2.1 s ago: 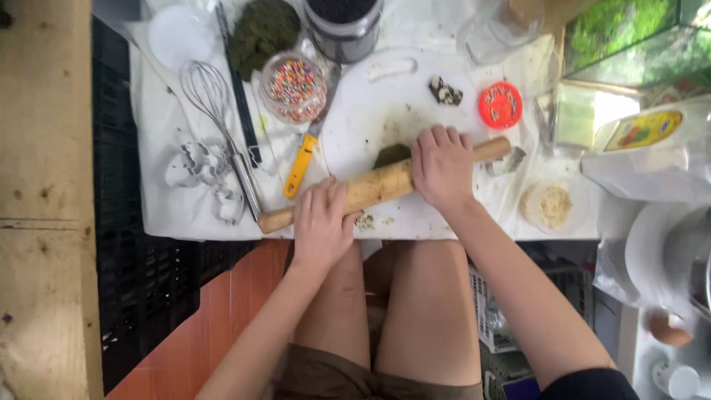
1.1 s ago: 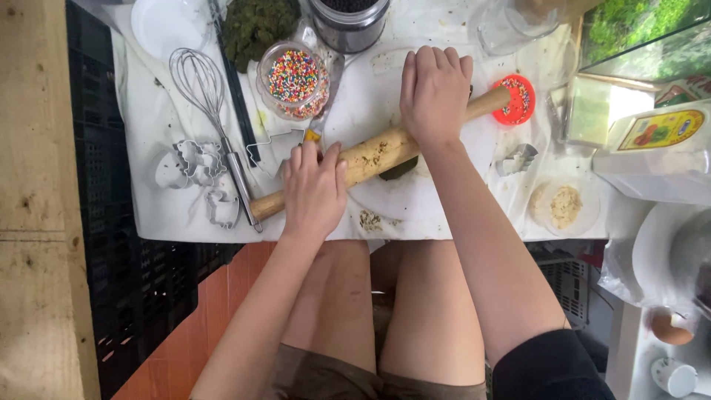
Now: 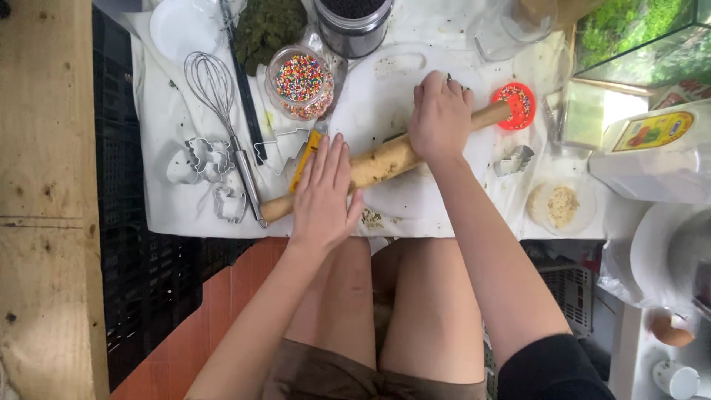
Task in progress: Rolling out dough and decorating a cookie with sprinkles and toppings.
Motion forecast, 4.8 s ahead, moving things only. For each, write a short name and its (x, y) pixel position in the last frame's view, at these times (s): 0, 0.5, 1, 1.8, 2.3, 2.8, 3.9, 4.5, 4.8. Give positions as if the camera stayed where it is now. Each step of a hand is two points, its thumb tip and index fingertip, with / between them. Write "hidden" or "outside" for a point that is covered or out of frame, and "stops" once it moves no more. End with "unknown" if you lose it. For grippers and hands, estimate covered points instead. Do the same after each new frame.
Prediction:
wooden rolling pin: (387, 161) (384, 171) (392, 206) (379, 161) (373, 143) (377, 162) (370, 189) (320, 242) (374, 192)
small flattened piece of green dough: (391, 165) (391, 165) (391, 165) (391, 165) (391, 165) (391, 165) (406, 155) (405, 175) (405, 175)
left hand: (360, 190)/(345, 144) (362, 206)/(344, 159) (366, 250)/(369, 214) (357, 188)/(345, 153) (350, 154)/(340, 129) (353, 184)/(343, 158) (332, 205)/(343, 173) (280, 256)/(301, 230) (336, 222)/(328, 179)
right hand: (419, 86)/(427, 90) (420, 115)/(424, 113) (429, 181)/(423, 166) (401, 169)/(398, 131) (403, 130)/(399, 119) (407, 168)/(405, 147) (416, 137)/(417, 139) (432, 166)/(434, 172) (527, 163)/(526, 134)

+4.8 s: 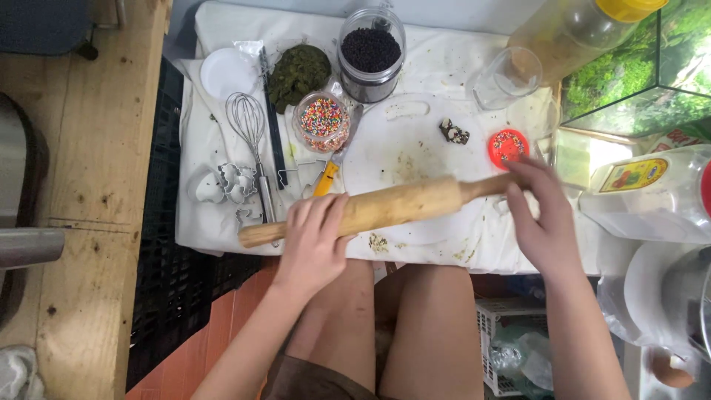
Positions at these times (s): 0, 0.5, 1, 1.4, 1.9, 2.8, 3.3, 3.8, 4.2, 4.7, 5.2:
wooden rolling pin: (383, 208) (397, 132) (408, 100) stops
lion-shaped metal cookie cutter: (237, 180) (237, 180) (237, 180) (237, 180) (237, 180) (202, 180) (387, 212) (412, 201) (409, 198) (413, 199) (407, 196)
left hand: (349, 235)/(344, 196) (393, 157)/(372, 133) (408, 135)/(381, 106) (372, 180)/(367, 164) (229, 239)/(209, 228) (216, 199)/(186, 168) (388, 228)/(369, 200) (410, 215)/(395, 185) (411, 215)/(393, 183) (411, 208)/(400, 182) (408, 210)/(399, 184)
right hand: (513, 186)/(511, 162) (481, 304)/(498, 271) (463, 309)/(473, 291) (458, 299)/(470, 279) (440, 303)/(452, 278) (444, 295)/(452, 275) (438, 287)/(446, 271) (438, 284)/(443, 270) (438, 286)/(442, 270) (436, 194)/(442, 201) (419, 191)/(427, 215)

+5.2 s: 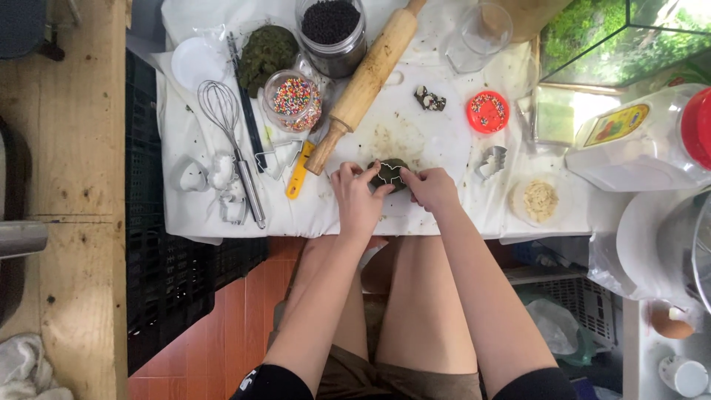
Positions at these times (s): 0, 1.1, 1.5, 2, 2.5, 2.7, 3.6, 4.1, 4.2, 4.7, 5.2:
left hand: (390, 189)/(378, 163) (389, 186)/(376, 162) (387, 187)/(375, 162) (392, 185)/(369, 148) (356, 182)/(352, 174) (354, 188)/(346, 187) stops
right hand: (402, 169)/(412, 192) (401, 164)/(417, 187) (397, 163)/(413, 182) (438, 152)/(434, 166) (547, 191)/(554, 183) (498, 141)/(500, 126) (441, 27)/(431, 19) (469, 40)/(482, 60) (471, 32)/(483, 42) (424, 148)/(417, 150) (390, 196)/(386, 161)

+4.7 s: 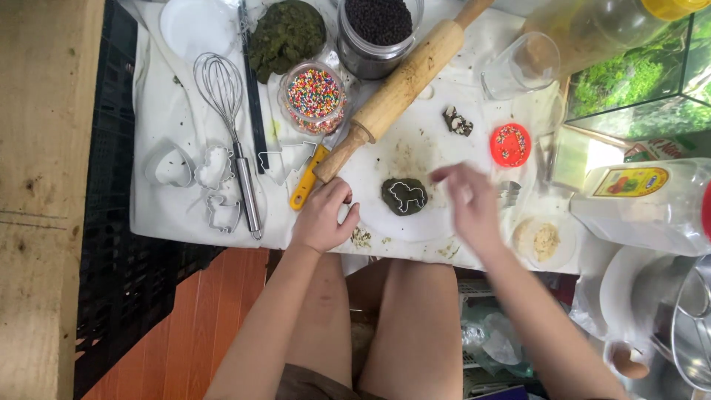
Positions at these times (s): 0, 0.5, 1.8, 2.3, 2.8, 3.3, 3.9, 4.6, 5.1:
left hand: (357, 205)/(346, 200) (355, 206)/(346, 201) (354, 204)/(345, 200) (355, 206)/(347, 202) (376, 228)/(375, 211) outside outside (362, 1)/outside outside
right hand: (451, 176)/(439, 174) (403, 222)/(405, 182) (405, 221)/(397, 187) (401, 223)/(391, 193) (452, 252)/(480, 230) (464, 207)/(482, 195) (472, 211)/(490, 200) (467, 211)/(482, 201) (471, 210)/(481, 202)

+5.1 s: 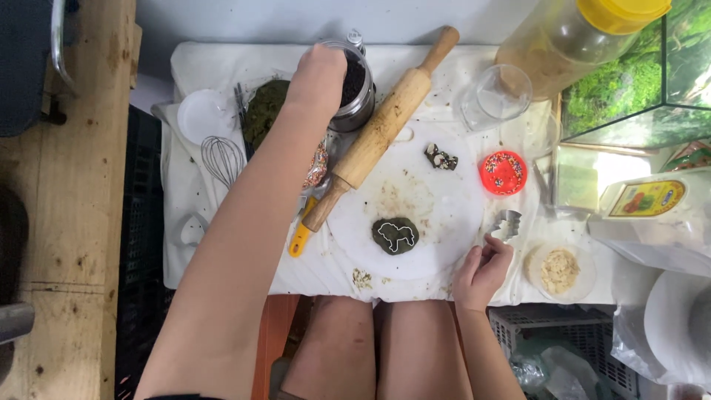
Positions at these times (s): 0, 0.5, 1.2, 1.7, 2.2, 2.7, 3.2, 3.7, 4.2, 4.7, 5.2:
left hand: (326, 78)/(332, 71) (336, 74)/(338, 61) (395, 231)/(399, 222) (389, 231)/(394, 230) (396, 231)/(401, 233) (400, 230)/(407, 233) (396, 241)/(402, 232) (393, 244)/(401, 238) (395, 235)/(399, 228) (395, 243)/(400, 232) (370, 239)/(367, 229)

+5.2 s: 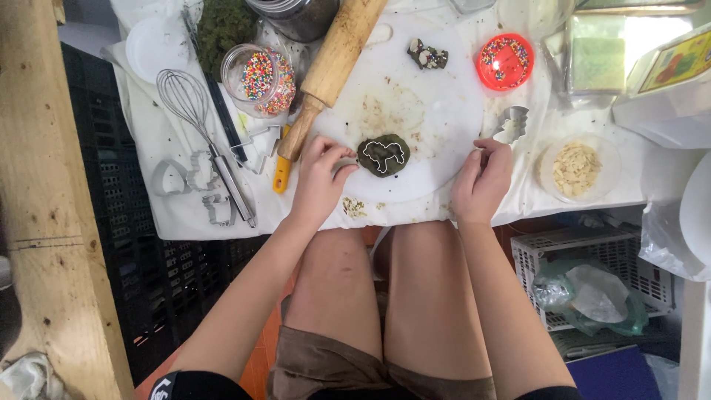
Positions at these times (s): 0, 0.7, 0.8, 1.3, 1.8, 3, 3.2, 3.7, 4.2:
left hand: (355, 166)/(350, 155) (372, 154)/(364, 148) (385, 156)/(379, 148) (391, 159)/(390, 153) (391, 177)/(397, 173) (226, 114)/(216, 89) (249, 151)/(244, 140) (271, 202)/(267, 185) (248, 141)/(231, 120)

